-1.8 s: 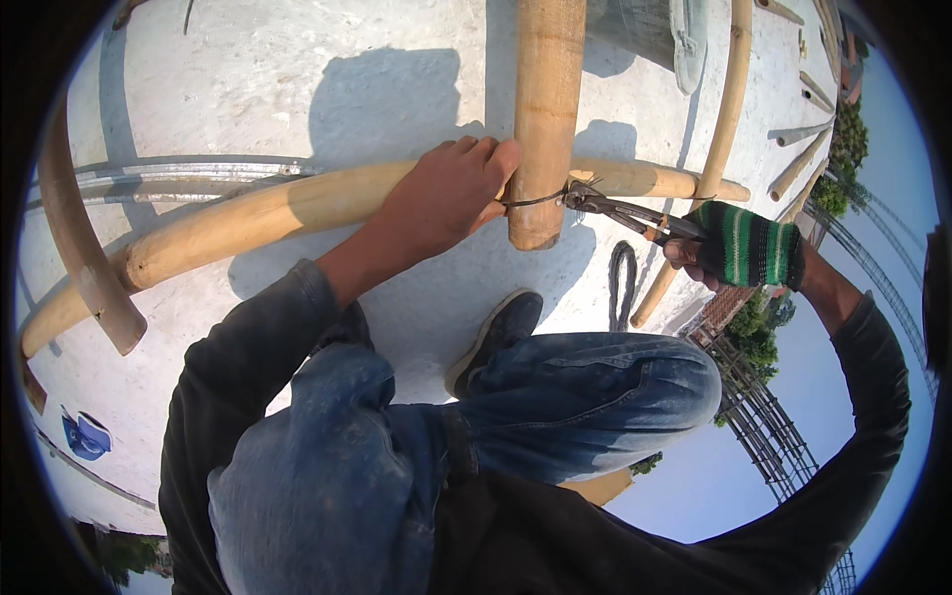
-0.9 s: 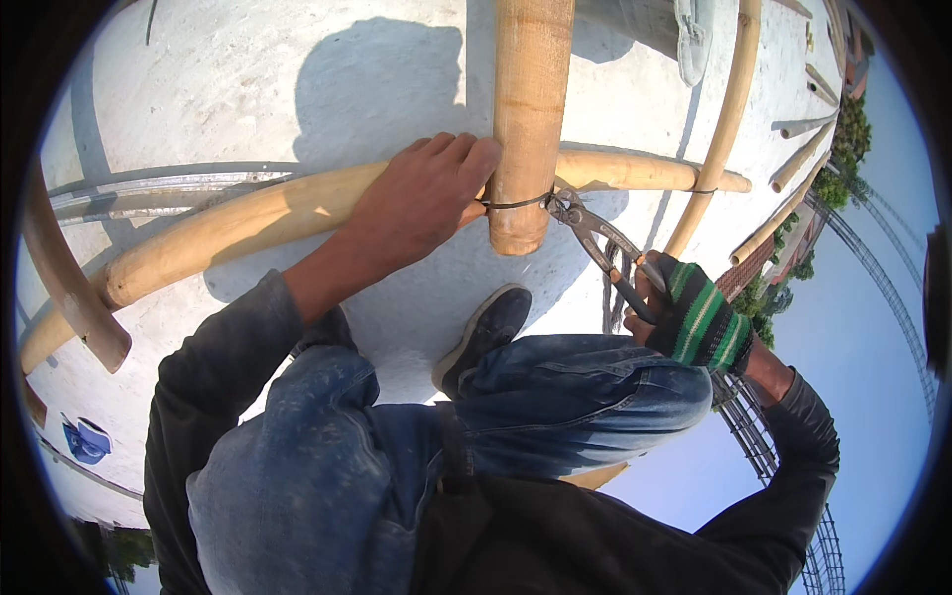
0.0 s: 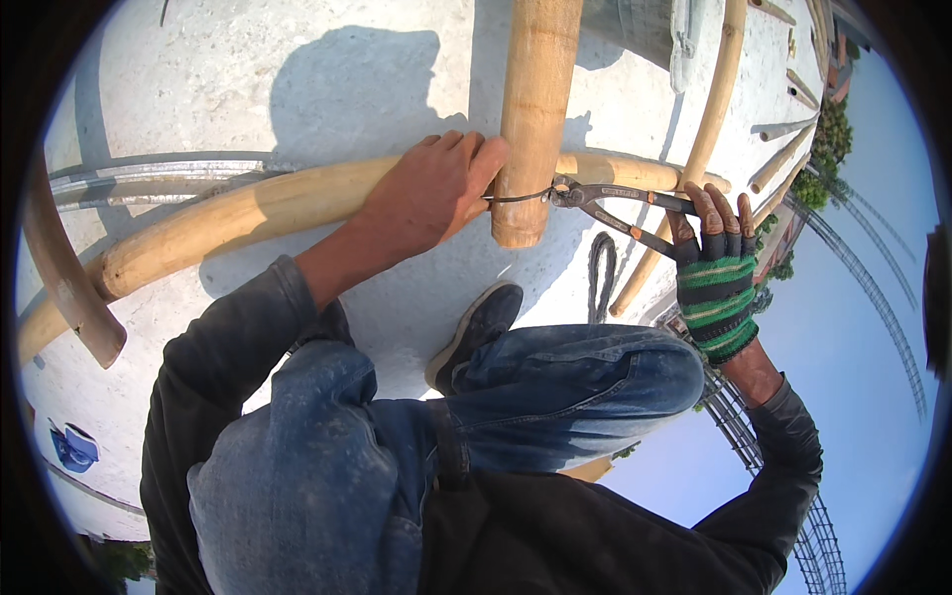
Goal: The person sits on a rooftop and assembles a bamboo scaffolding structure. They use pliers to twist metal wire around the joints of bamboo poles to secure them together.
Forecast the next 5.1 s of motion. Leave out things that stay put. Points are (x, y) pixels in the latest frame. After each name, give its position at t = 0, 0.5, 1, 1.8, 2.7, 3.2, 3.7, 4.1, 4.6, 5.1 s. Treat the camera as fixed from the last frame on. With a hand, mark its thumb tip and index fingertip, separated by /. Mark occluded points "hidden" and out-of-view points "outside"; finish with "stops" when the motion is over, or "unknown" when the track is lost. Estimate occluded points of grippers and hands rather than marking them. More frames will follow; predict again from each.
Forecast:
metal pincer pliers: (619, 210) (622, 177) (621, 172) (622, 171) (584, 207) (581, 205) (584, 194) (688, 139) (682, 127) (681, 140)
left hand: (483, 206)/(487, 164) (480, 205)/(483, 160) (484, 196)/(488, 161) (481, 206)/(483, 166) (646, 284)/(691, 248) (640, 253)/(685, 253) (644, 245)/(700, 214) (670, 179)/(678, 97) (675, 168)/(661, 86) (678, 189)/(663, 129)
right hand: (683, 235)/(668, 200) (681, 176)/(679, 146) (670, 148)/(665, 126) (678, 154)/(668, 128) (629, 270)/(636, 282) (620, 270)/(629, 283) (653, 268)/(669, 248) (692, 147)/(700, 113) (691, 130)/(684, 78) (693, 144)/(686, 111)

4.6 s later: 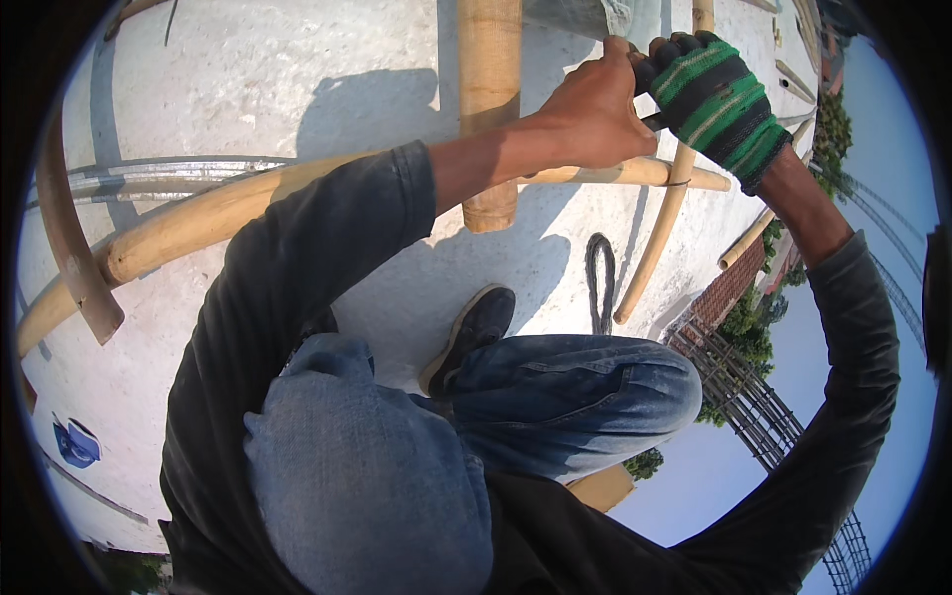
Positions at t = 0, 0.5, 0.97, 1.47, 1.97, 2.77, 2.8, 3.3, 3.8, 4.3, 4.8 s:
metal pincer pliers: (649, 101) (651, 118) (567, 162) (592, 171) (616, 158) (566, 234) (560, 231) (556, 199) (527, 202) (533, 237) (533, 250)
left hand: (644, 140)/(620, 64) (651, 162)/(631, 107) (656, 173)/(628, 128) (542, 138)/(536, 117) (505, 172)/(514, 158) (395, 151)/(381, 125) (396, 150)/(381, 125) (399, 144)/(383, 126) (396, 144)/(380, 127) (378, 134)/(364, 117) (408, 218)/(403, 183)
right hand: (661, 106)/(643, 53) (665, 120)/(653, 87) (677, 181)/(660, 165) (640, 193)/(621, 148) (593, 193)/(597, 174) (536, 239)/(540, 222) (534, 240)/(537, 223) (525, 212)/(505, 236) (497, 207)/(483, 237) (514, 242)/(538, 232) (572, 261)/(607, 246)

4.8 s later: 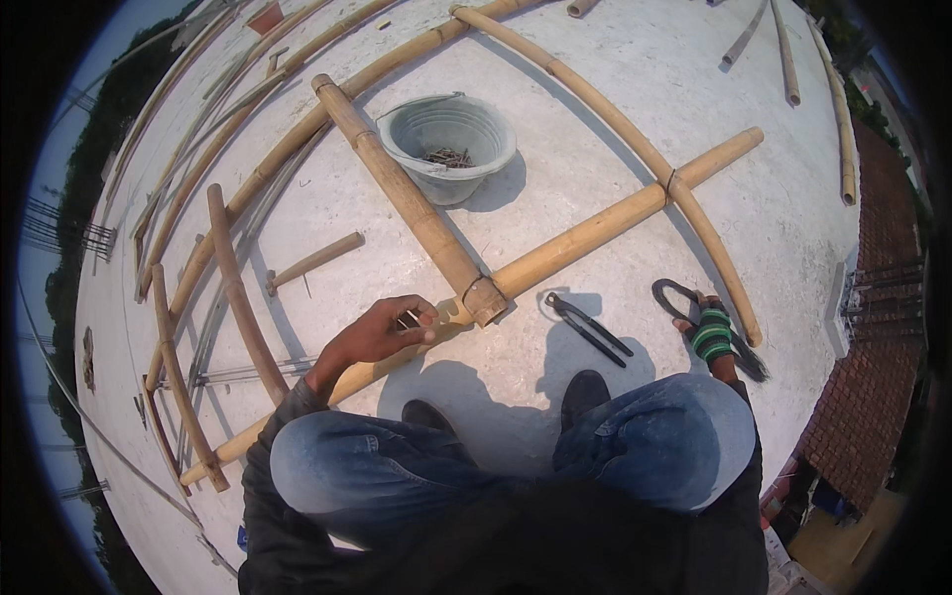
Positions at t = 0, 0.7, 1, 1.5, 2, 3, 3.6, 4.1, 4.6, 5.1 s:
looped bundle of black wire: (702, 321) (605, 108) (599, 120) (586, 130) (588, 129) (604, 138) (610, 165) (605, 161) (603, 158) (588, 161)
gray plastic bucket of nails: (446, 146) (446, 146) (446, 146) (446, 146) (446, 146) (446, 146) (457, 149) (350, 166) stops
left hand: (430, 333)/(429, 320) (412, 86)/(457, 79) (493, 104)/(530, 108) (493, 104)/(522, 105) (491, 105)/(517, 109) (469, 134)/(468, 175) (494, 170)/(490, 168) (541, 132)/(580, 135) (553, 121)/(581, 119) (547, 131)/(574, 124)
right hand: (679, 323)/(701, 286) (617, 165)/(633, 58) (609, 175)/(624, 92) (594, 183)/(595, 93) (596, 180)/(602, 95) (598, 181)/(618, 101) (610, 210)/(623, 125) (621, 204)/(622, 129) (605, 191)/(614, 118) (592, 191)/(588, 127)

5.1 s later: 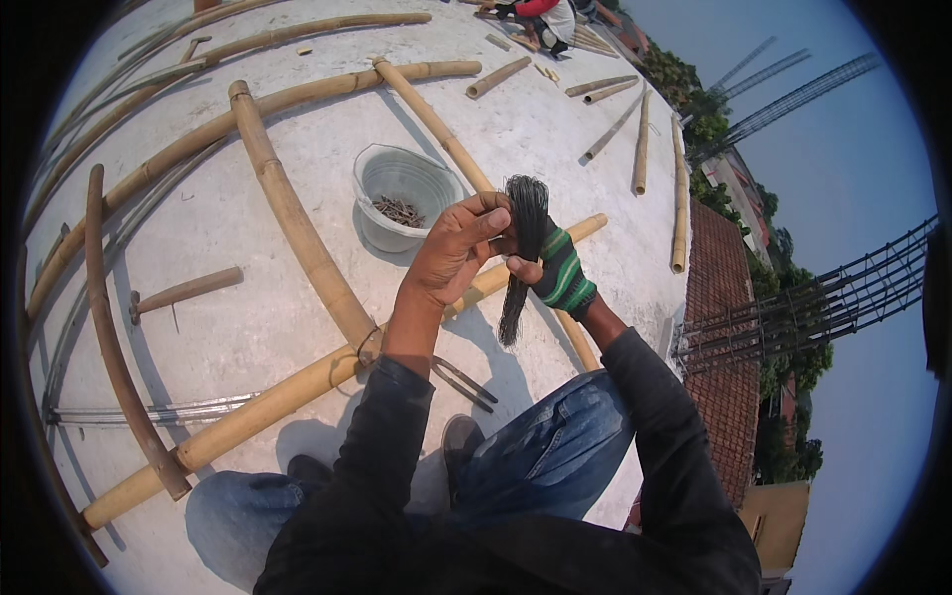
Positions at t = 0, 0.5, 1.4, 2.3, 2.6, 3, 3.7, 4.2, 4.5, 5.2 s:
looped bundle of black wire: (524, 238) (525, 237) (524, 237) (506, 231) (494, 251) (508, 259) (515, 342) stops
thin tie wire strands: hidden hidden hidden (465, 213) (414, 205) (282, 198) (465, 199) (541, 258) (517, 250) (494, 282)
left hand: (499, 210)/(514, 208) (517, 215)/(511, 210) (501, 211)/(500, 213) (445, 184)/(443, 197) (384, 147)/(385, 168) (177, 165)/(182, 197) (370, 182)/(371, 210) (498, 271)/(481, 287) (505, 240)/(494, 232) (463, 262)/(471, 263)
right hand: (509, 260)/(507, 209) (505, 261)/(508, 217) (502, 269)/(508, 212) (491, 264)/(517, 203) (488, 281)/(504, 225) (511, 289)/(522, 243) (466, 214)/(453, 198) (589, 203)/(560, 205) (506, 234)/(489, 264) (492, 288)/(502, 285)

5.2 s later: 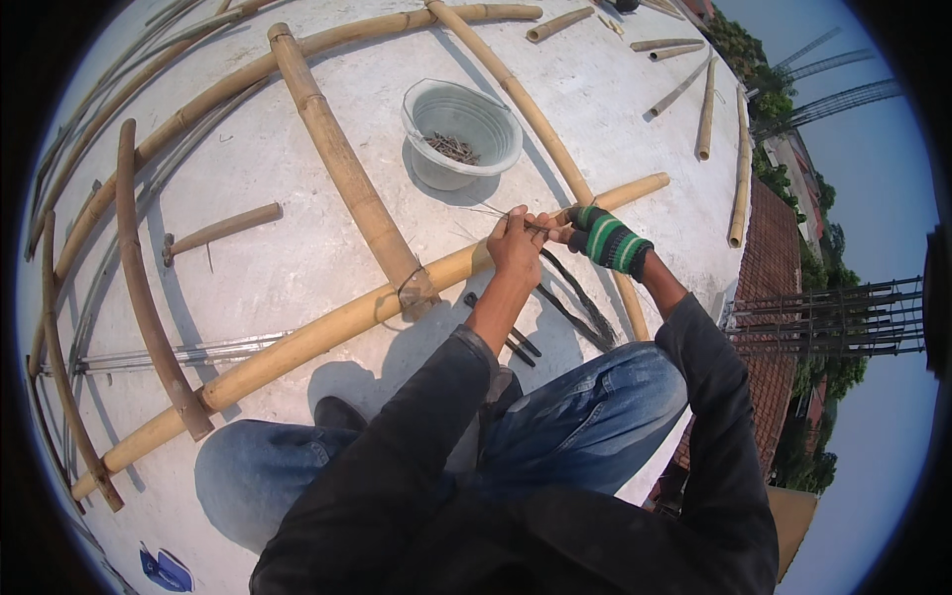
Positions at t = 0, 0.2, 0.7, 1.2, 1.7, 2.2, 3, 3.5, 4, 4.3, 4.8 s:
thin tie wire strands: (550, 229) (582, 258) (566, 260) (555, 251) (558, 247) (548, 256) (544, 262) (543, 252) (540, 251) (541, 231) (586, 151)
left hand: (519, 205)/(527, 207) (553, 246)/(562, 252) (525, 251)/(543, 253) (519, 250)/(533, 249) (524, 241)/(539, 244) (518, 250)/(525, 259) (512, 254)/(523, 261) (512, 246)/(526, 247) (513, 248)/(531, 250) (509, 219)/(533, 231) (568, 182)/(588, 200)
right hand: (548, 235)/(558, 233) (585, 263)/(593, 263) (567, 265)/(570, 261) (554, 260)/(552, 253) (563, 254)/(565, 246) (550, 270)/(554, 263) (548, 272)/(549, 266) (545, 255)/(542, 250) (540, 257)/(538, 255) (545, 229)/(543, 230) (586, 122)/(573, 119)

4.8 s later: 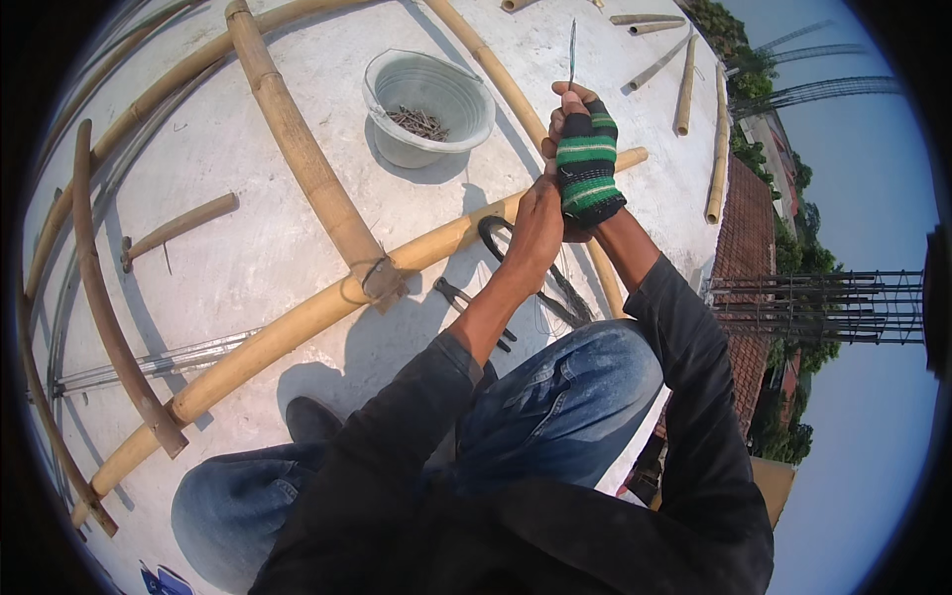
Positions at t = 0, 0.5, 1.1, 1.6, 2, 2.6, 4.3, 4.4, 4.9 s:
thin tie wire strands: (568, 126) (599, 184) (619, 195) (611, 201) (631, 220) (638, 224) (536, 162) stops
left hand: (548, 160)/(568, 179) (582, 197)/(601, 228) (599, 212)/(595, 249) (603, 258)/(596, 268) (607, 289)/(598, 291) (612, 298)/(609, 300) (537, 170)/(544, 175) (533, 169)/(540, 175) (539, 161)/(547, 166)
right hand: (568, 94)/(554, 92) (628, 88)/(617, 84) (659, 111)/(650, 106) (662, 111)/(652, 105) (682, 135)/(674, 130) (685, 148)/(680, 143) (581, 97)/(568, 100) (577, 101)/(566, 107) (578, 99)/(570, 113)

